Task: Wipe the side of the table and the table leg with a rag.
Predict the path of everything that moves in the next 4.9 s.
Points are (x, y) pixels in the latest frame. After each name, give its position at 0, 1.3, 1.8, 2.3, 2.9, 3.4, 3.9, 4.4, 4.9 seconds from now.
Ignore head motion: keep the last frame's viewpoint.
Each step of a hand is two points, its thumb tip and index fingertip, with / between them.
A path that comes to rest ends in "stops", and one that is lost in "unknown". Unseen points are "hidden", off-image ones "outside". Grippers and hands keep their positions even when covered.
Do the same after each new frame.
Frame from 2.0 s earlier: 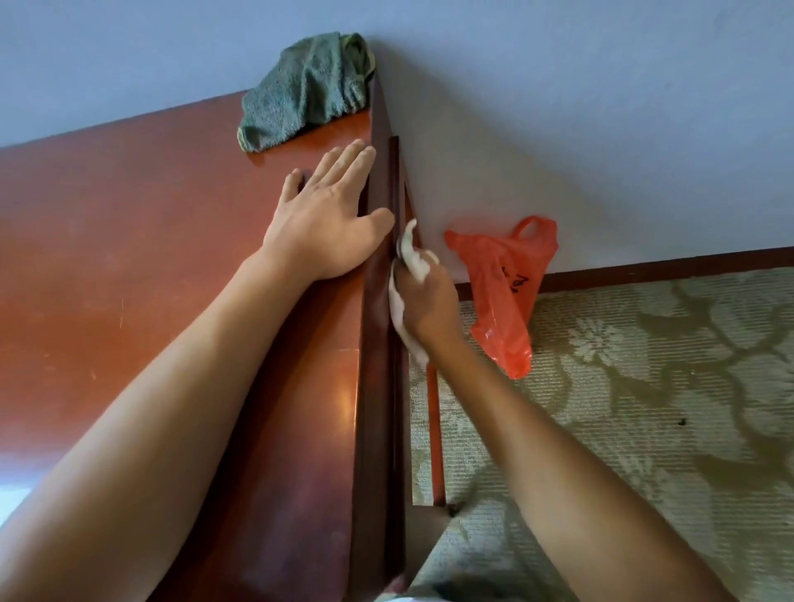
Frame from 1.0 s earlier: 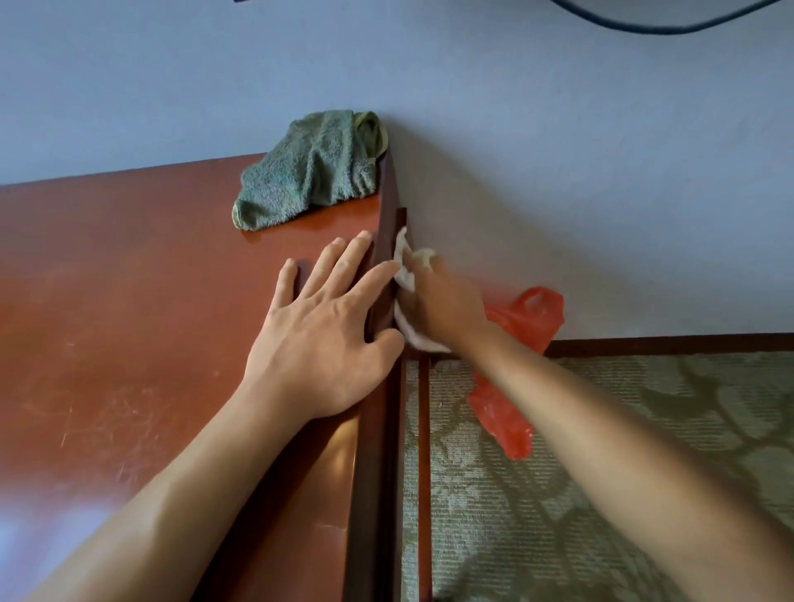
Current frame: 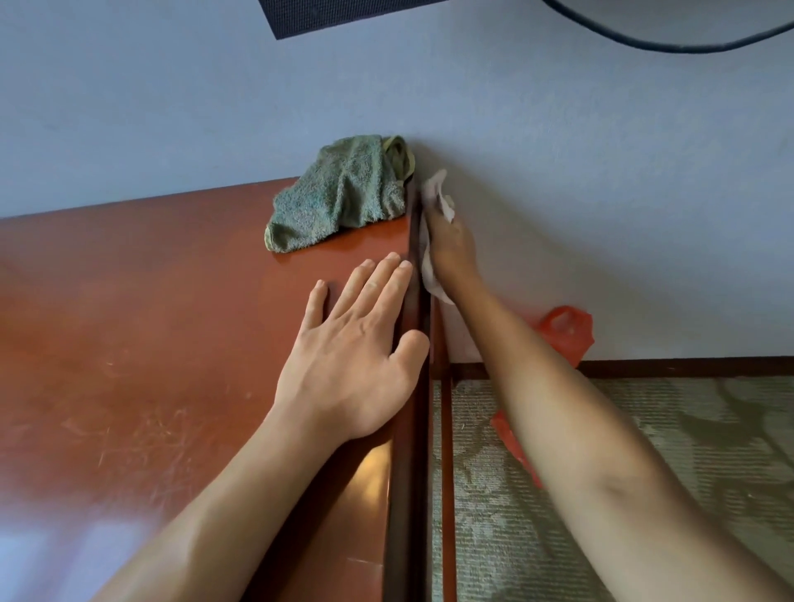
white rag with pink and yellow stains: (434, 223) (441, 244) (443, 505) (441, 498) outside outside outside outside outside
left hand: (411, 326)/(408, 247) (409, 323)/(409, 250) (411, 329)/(408, 258) (412, 383)/(385, 316) outside outside outside outside outside
right hand: (430, 184)/(412, 192) (440, 221)/(431, 228) (424, 522)/(414, 504) (430, 494)/(423, 474) outside outside outside outside outside

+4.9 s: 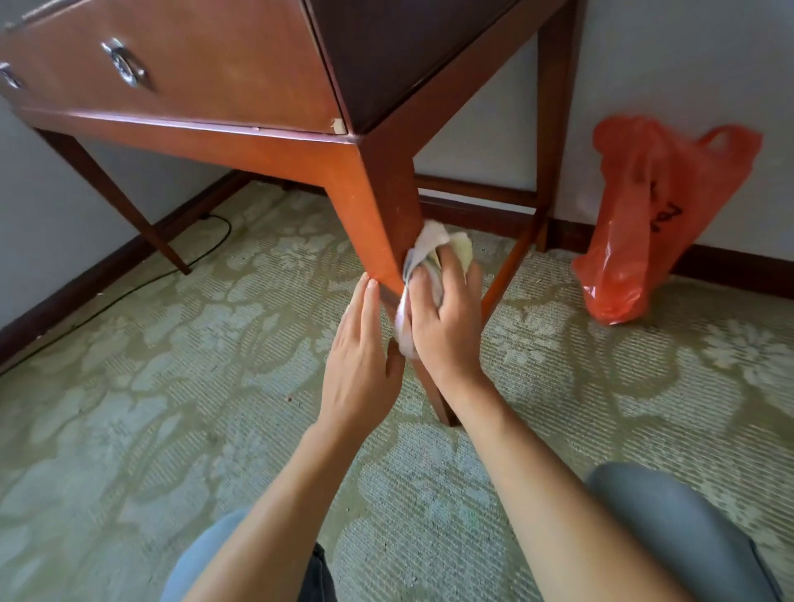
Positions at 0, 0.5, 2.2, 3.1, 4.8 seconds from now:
white rag with pink and yellow stains: (428, 276) (436, 314) (442, 429) (329, 244) (381, 330)
left hand: (392, 340)/(367, 281) (416, 338)/(365, 269) (402, 367)/(376, 276) (371, 286)/(331, 240) (393, 348)/(376, 331)
right hand: (418, 269)/(428, 244) (433, 262)/(422, 289) (454, 381)/(455, 396) (419, 168)/(383, 196) unknown

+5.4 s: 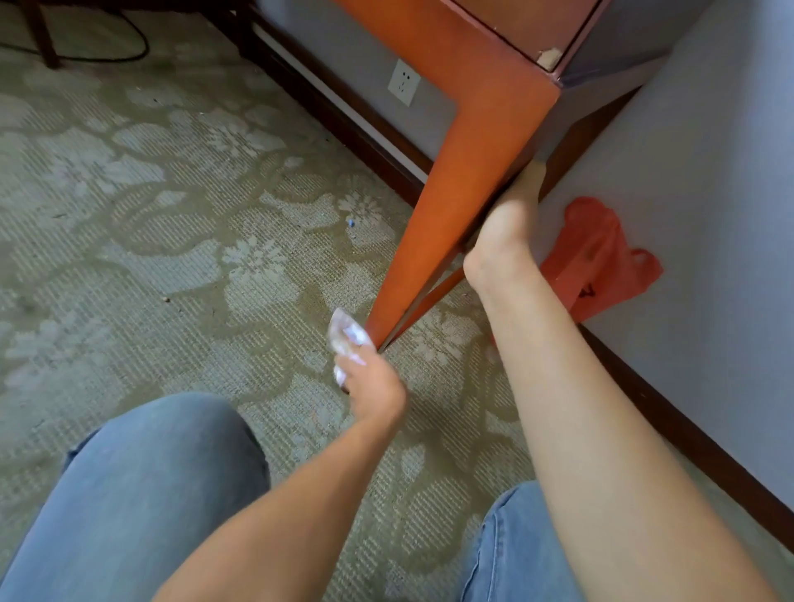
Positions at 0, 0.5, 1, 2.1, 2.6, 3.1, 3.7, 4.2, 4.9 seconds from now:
white rag with pink and yellow stains: (365, 323) (357, 350) (458, 319) (548, 170) (411, 342) (445, 307) (475, 276) (491, 257) (471, 282)

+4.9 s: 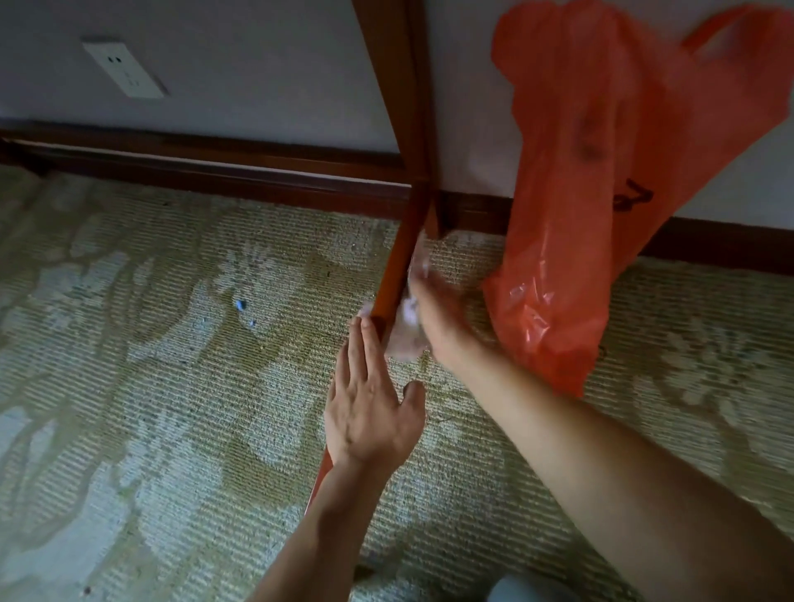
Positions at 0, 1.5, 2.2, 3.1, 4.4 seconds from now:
white rag with pink and yellow stains: (407, 317) (348, 444) (365, 513) (327, 467) outside
left hand: (414, 377)/(359, 315) (320, 528)/(322, 465) outside outside outside
right hand: (408, 276)/(392, 284) (347, 485)/(318, 451) (378, 470)/(364, 464) (326, 513)/(316, 489) outside

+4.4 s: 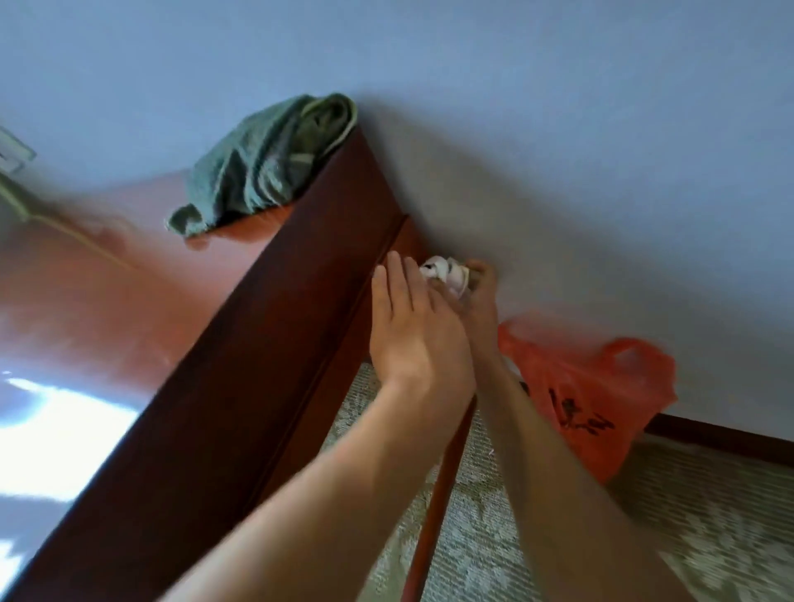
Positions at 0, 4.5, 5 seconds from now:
white rag with pink and yellow stains: (447, 277) (365, 281) (330, 364)
left hand: (441, 309)/(418, 259) (291, 267)/(318, 261) (147, 388)/(177, 272)
right hand: (430, 277)/(456, 266) (292, 339)/(303, 294) (290, 302)/(324, 319)

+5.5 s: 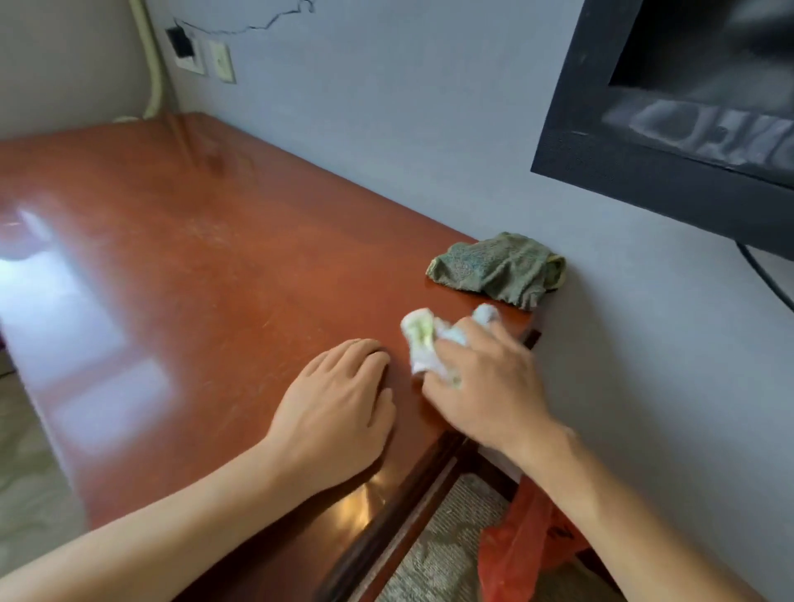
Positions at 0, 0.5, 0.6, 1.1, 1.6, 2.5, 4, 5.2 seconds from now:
white rag with pink and yellow stains: (439, 340) (334, 463) (406, 381) (347, 382) (353, 373) (278, 389) (257, 303) (312, 294)
left hand: (389, 389)/(386, 362) (256, 429)/(288, 404) (250, 434)/(286, 405) (290, 440)/(282, 408) (303, 448)/(291, 396) (82, 417)/(157, 381) (205, 242)/(208, 265) (255, 264)/(297, 266)
right hand: (431, 370)/(443, 364) (356, 498)/(339, 450) (385, 394)/(383, 371) (329, 400)/(328, 372) (349, 372)/(355, 348) (279, 373)/(268, 379) (295, 324)/(325, 358) (355, 359)/(389, 393)

